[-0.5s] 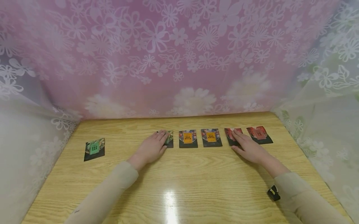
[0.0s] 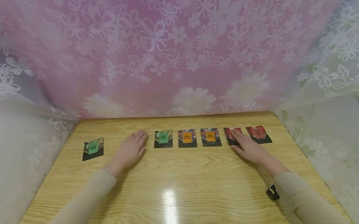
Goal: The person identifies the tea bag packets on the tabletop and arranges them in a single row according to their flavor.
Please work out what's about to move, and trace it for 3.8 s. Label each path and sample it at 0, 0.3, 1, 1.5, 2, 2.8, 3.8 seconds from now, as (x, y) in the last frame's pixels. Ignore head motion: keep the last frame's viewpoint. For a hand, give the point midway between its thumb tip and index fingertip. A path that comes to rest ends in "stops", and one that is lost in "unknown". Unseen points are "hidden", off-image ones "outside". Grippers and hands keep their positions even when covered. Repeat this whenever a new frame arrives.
green and black tea bag packet: (93, 149) (93, 149) (94, 148) (94, 148) (104, 145) (127, 141) hidden
left hand: (151, 140) (134, 140) (103, 147) (103, 150) (112, 147) (133, 142) unknown

